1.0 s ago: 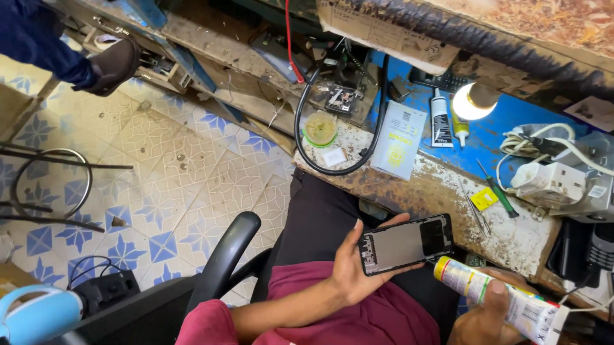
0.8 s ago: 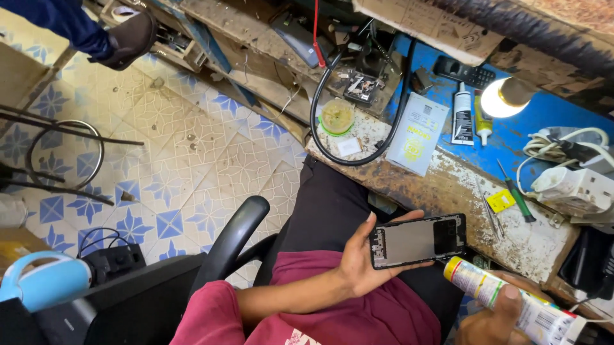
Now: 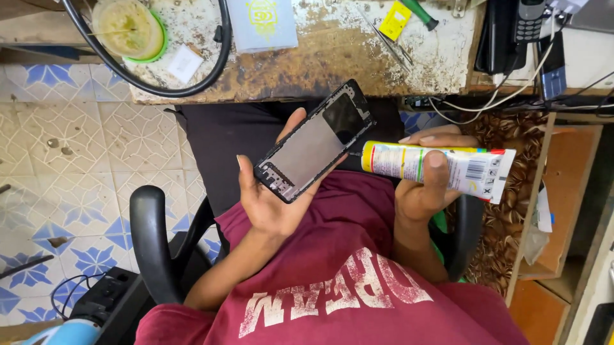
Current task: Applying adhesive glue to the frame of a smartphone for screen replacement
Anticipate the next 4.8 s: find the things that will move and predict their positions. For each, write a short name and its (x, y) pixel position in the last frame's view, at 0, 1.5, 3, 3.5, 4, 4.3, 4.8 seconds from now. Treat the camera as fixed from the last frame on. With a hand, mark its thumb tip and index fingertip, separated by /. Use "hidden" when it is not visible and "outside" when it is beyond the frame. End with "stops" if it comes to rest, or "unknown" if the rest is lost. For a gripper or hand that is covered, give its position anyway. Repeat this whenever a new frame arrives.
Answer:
white and yellow glue tube: (436, 167) (433, 172) (429, 174) (425, 173) (429, 171) (421, 173) (391, 182)
right hand: (432, 155)/(431, 149) (429, 156)/(431, 151) (424, 158)/(425, 152) (421, 157)/(423, 153) (424, 155)/(427, 150) (417, 160)/(417, 155) (392, 173)/(382, 168)

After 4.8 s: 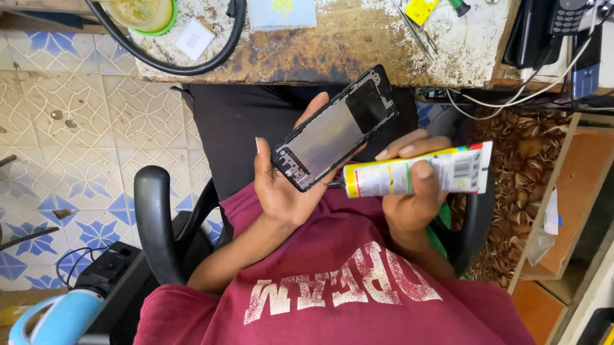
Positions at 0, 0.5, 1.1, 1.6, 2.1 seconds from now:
white and yellow glue tube: (417, 173) (404, 192) stops
right hand: (420, 163)/(407, 156) (401, 183)/(399, 169) (402, 182)/(401, 171) (397, 180)/(418, 168) (398, 179)/(421, 169)

